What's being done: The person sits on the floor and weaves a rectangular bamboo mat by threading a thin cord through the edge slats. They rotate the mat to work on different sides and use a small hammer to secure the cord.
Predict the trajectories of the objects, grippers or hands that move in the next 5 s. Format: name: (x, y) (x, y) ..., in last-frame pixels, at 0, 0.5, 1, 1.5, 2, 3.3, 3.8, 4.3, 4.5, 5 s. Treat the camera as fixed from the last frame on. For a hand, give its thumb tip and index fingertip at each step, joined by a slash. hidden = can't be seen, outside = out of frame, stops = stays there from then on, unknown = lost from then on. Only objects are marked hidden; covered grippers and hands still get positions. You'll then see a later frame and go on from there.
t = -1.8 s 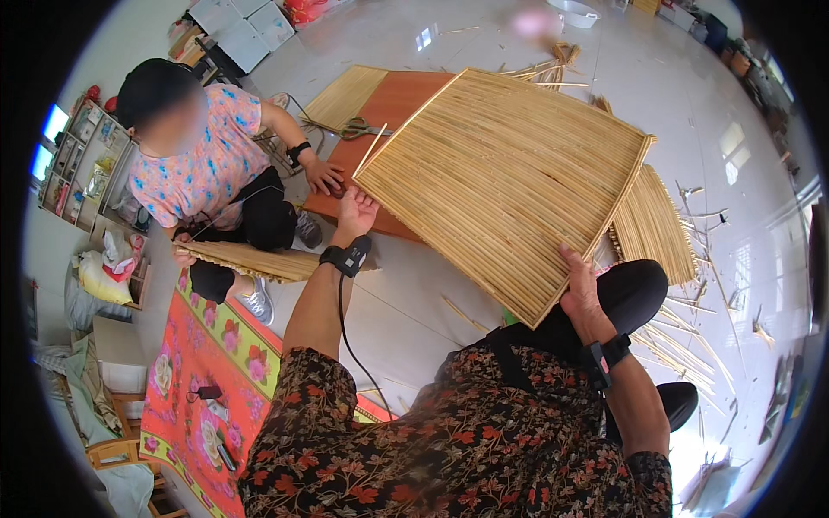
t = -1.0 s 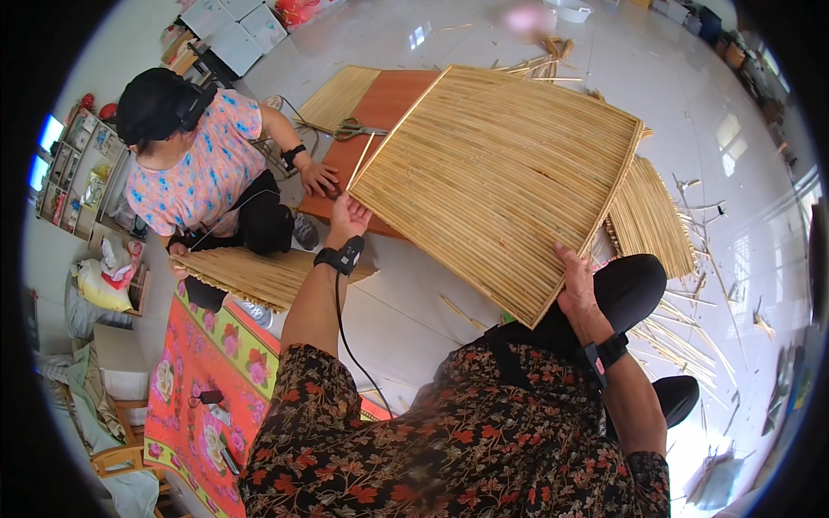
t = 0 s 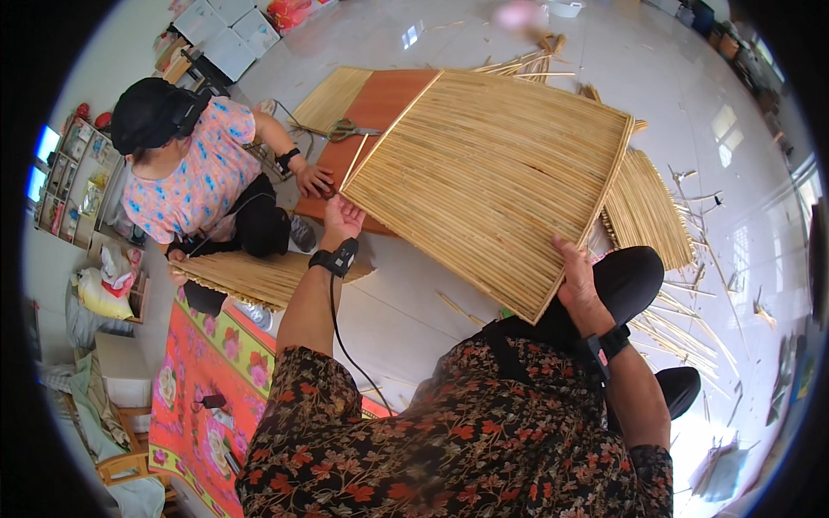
framed rectangular bamboo mat: (492, 179) (495, 179) (500, 172) (619, 207) (651, 343) (670, 363) (672, 372) (675, 374) (677, 377) (683, 392)
thin white cord with needle: hidden hidden hidden hidden hidden (564, 393) (576, 417) (579, 425) (580, 431) (589, 448)
left hand: (336, 191)/(347, 192) (335, 180)/(346, 183) (335, 171)/(346, 173) (405, 155)/(451, 173) (589, 211)/(585, 252) (641, 291)/(632, 308) (624, 277)/(622, 265) (597, 379)/(608, 395) (597, 385)/(610, 401) (618, 410)/(619, 412)
right hand: (555, 237)/(548, 229) (557, 237)/(549, 230) (565, 240)/(558, 230) (702, 296)/(685, 290) (692, 436)/(679, 429) (639, 457)/(630, 445) (628, 435)/(631, 421) (629, 440)/(634, 424) (632, 444)/(636, 428) (644, 453)/(645, 438)

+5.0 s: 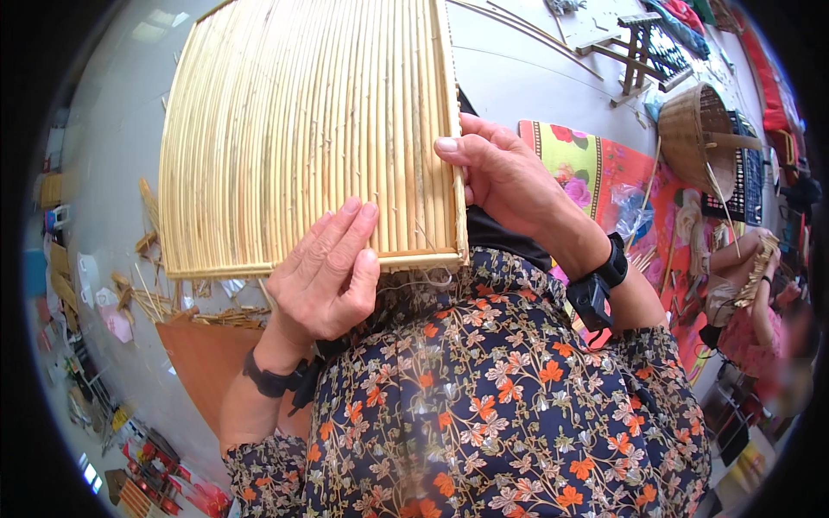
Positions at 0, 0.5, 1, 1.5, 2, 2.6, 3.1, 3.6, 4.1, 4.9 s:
thin white cord with needle: (435, 280) (489, 246) (488, 249) (483, 239) (482, 234) (483, 221) (478, 234) (437, 165) (438, 154) (454, 127)
left hand: (365, 247)/(362, 258) (420, 239)/(410, 243) (417, 247)/(411, 246) (414, 232)/(406, 234) (413, 230)/(405, 230) (418, 219)/(432, 187) (416, 232)/(429, 201) (406, 230)/(423, 202) (406, 233)/(424, 207) (404, 237)/(421, 208)
right hand: (437, 134)/(415, 129) (451, 97)/(447, 108) (446, 107)/(434, 114) (512, 172)/(476, 139) (496, 195)/(480, 143) (527, 177)/(516, 148) (472, 195)/(492, 188) (387, 112)/(397, 136) (419, 60)/(404, 78) (418, 18)/(416, 29)

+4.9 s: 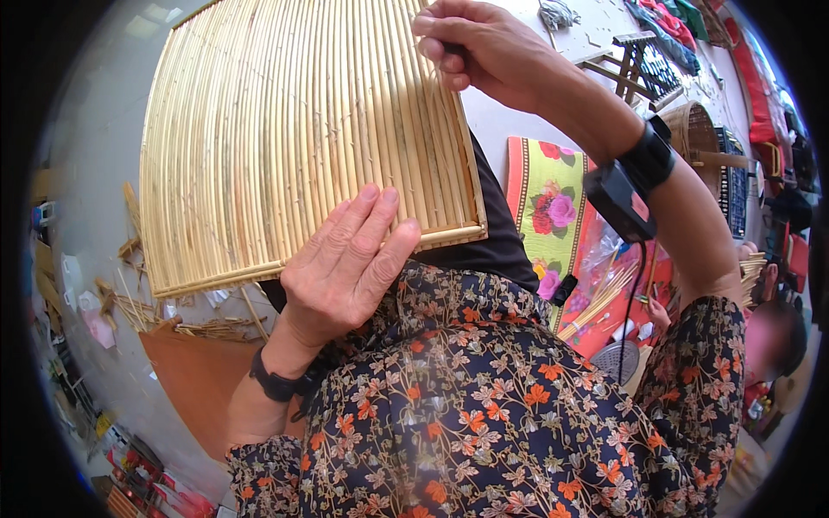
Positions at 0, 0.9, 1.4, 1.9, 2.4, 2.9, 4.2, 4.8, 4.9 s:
framed rectangular bamboo mat: (291, 127) (292, 162) (292, 162) (286, 162) (300, 160) (265, 187) (285, 188) (304, 191) (307, 191)
thin white cord with needle: (447, 136) (443, 243) (445, 244) (440, 245) (431, 218) (404, 141) (486, 251) hidden hidden
left hand: (393, 245)/(412, 216) (372, 280)/(388, 262) (366, 278)/(380, 265) (371, 282)/(385, 259) (358, 258)/(372, 230) (267, 217)/(252, 144) (342, 252)/(375, 202) (358, 257)/(395, 220) (360, 257)/(397, 221)
right hand: (416, 25)/(413, 36) (490, 276)/(450, 250) (491, 285)/(437, 258) (479, 295)/(451, 269) (469, 234)/(471, 228) (285, 127)/(298, 138) (470, 228)/(462, 233) (459, 247)/(455, 241) (462, 247)/(458, 240)

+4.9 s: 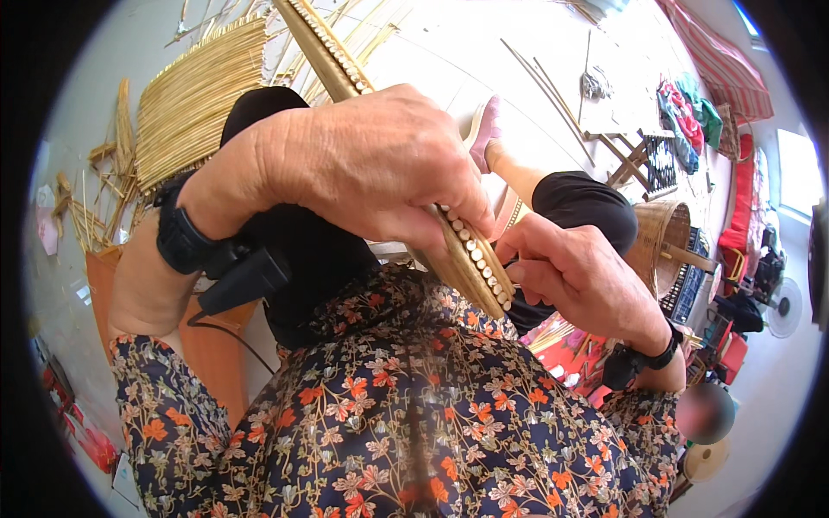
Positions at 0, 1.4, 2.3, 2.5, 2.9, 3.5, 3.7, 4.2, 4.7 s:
framed rectangular bamboo mat: (395, 162) (402, 146) (412, 66) (415, 69) (467, 90) (460, 94) (461, 93) (464, 99) (470, 97)
thin white cord with needle: hidden hidden hidden hidden (543, 184) (521, 197) (519, 197) (525, 189) (527, 189)
left hand: (426, 247)/(478, 228) (442, 234)/(479, 211) (397, 91)/(424, 43) (438, 107)/(459, 42) (490, 205)/(528, 178) (479, 238)/(501, 211) (475, 236)/(498, 209) (477, 226)/(505, 199) (480, 228)/(508, 201)
right hand: (514, 268)/(512, 261) (472, 301)/(516, 178) (494, 202)/(576, 126) (519, 155)/(585, 90) (556, 200)/(585, 153) (493, 243)/(500, 214) (490, 240)/(500, 214) (490, 237)/(505, 209) (490, 241)/(499, 214)

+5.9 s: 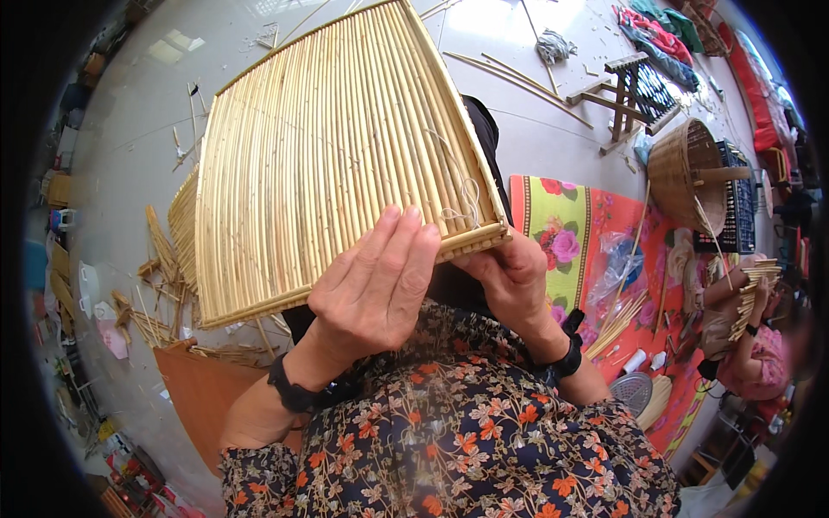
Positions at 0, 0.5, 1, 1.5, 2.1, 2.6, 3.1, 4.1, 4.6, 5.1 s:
framed rectangular bamboo mat: (334, 155) (333, 152) (333, 152) (333, 153) (340, 153) (316, 82) (316, 65) (315, 76) (325, 121) (333, 158)
thin white cord with needle: (466, 197) (464, 196) (459, 199) (505, 250) (495, 222) (406, 180) (350, 90) (358, 110) (420, 216) hidden
left hand: (416, 260)/(426, 224) (420, 257)/(428, 219) (414, 242)/(424, 204) (417, 247)/(427, 212) (404, 224)/(411, 193) (314, 111)/(297, 56) (305, 94)/(287, 45) (321, 103)/(302, 54) (390, 197)/(351, 125) (397, 272)/(394, 251)
right hand: (450, 257)/(448, 225) (445, 261)/(445, 233) (511, 244)/(512, 243) (546, 229)/(538, 238) (555, 217)/(547, 220) (444, 136)/(444, 143) (387, 110)/(383, 104) (387, 120)/(388, 121) (442, 214)/(427, 205) (449, 282)/(430, 269)

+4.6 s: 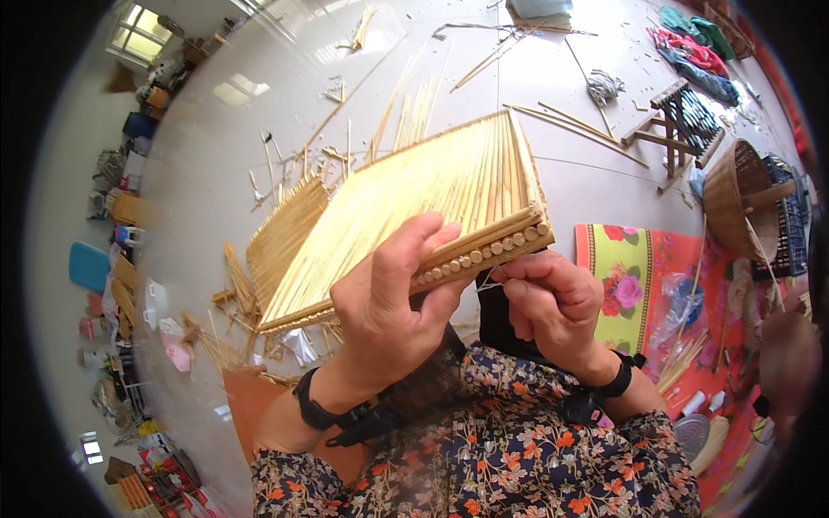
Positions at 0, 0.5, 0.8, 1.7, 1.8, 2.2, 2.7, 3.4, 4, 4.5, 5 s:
framed rectangular bamboo mat: (408, 207) (414, 232) (410, 242) (418, 243) (418, 241) (424, 240) (424, 240) (424, 238) (414, 239) (407, 236) (408, 234)
left hand: (462, 268)/(430, 214) (467, 328)/(466, 311) (452, 346)/(455, 327) (452, 347)/(455, 331) (451, 347)/(456, 330) (454, 343)/(461, 332) (461, 340)/(463, 333) (462, 342)/(466, 333) (474, 329)/(476, 323) (470, 323)/(477, 302) (459, 317)/(474, 297)
right hand: (505, 281)/(492, 274) (512, 336)/(496, 324) (508, 344)/(502, 344) (517, 338)/(517, 356) (514, 340)/(516, 353) (508, 348)/(512, 347) (517, 340)/(511, 344) (516, 340)/(515, 343) (523, 336)/(509, 290) (522, 321)/(513, 295) (513, 319)/(506, 303)

